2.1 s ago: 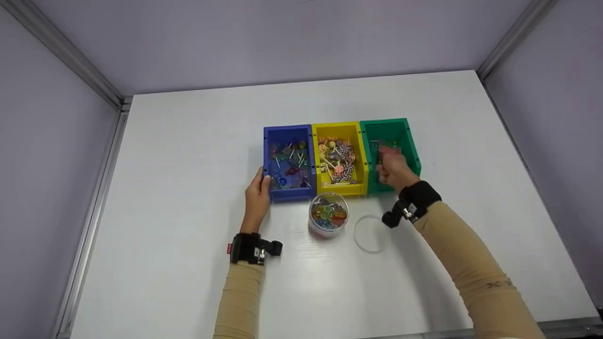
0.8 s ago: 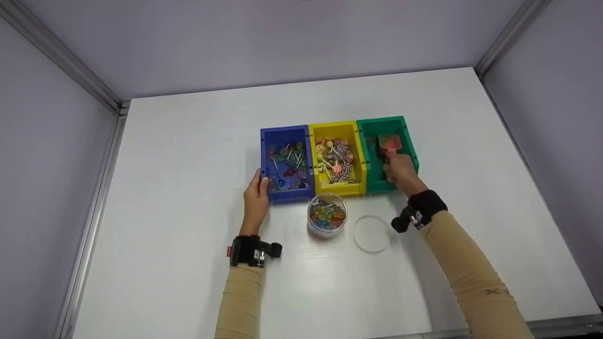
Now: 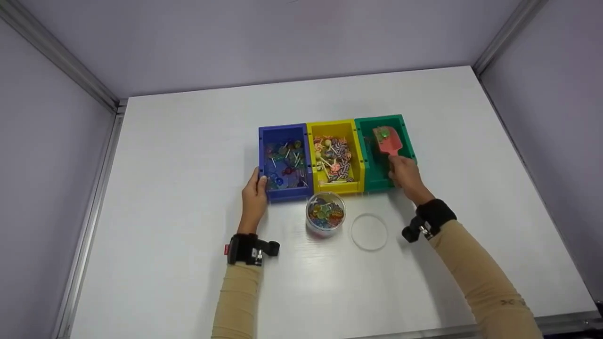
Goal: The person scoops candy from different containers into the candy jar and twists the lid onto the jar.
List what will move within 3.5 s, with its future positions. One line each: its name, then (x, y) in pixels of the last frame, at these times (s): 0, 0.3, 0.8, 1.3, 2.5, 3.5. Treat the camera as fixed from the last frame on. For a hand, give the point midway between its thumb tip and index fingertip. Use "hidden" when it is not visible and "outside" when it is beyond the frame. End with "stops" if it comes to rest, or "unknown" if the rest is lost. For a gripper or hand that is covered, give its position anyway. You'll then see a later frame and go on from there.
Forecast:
red plastic scoop: (388, 141) (389, 143) (386, 149) (377, 169) (350, 203) (339, 188)
right hand: (391, 161) (396, 164) (402, 170) (397, 185) (370, 209) (358, 194)

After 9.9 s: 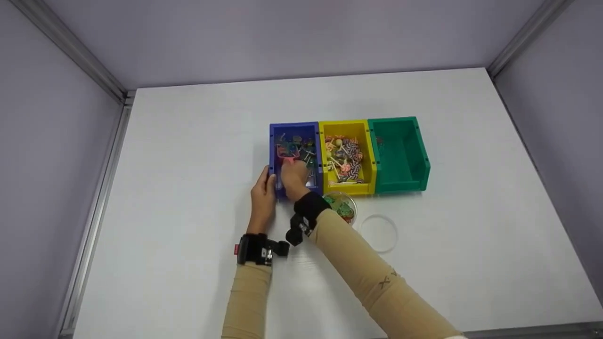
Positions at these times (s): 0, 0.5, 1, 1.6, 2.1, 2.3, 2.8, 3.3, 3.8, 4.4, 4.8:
red plastic scoop: (286, 153) (286, 152) (287, 151) (286, 149) (286, 147) (286, 147) (288, 149) (290, 152) (290, 149) (290, 147) (298, 147)
right hand: (288, 161) (287, 163) (288, 161) (288, 160) (289, 160) (288, 161) (287, 163) (289, 167) (288, 165) (292, 162) (304, 164)

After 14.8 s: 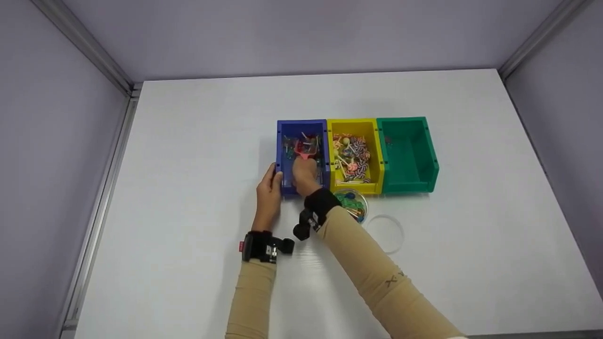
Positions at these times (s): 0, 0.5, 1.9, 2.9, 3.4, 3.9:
right hand: (301, 159) (302, 159) (301, 163) (296, 164) (301, 165) (320, 173)

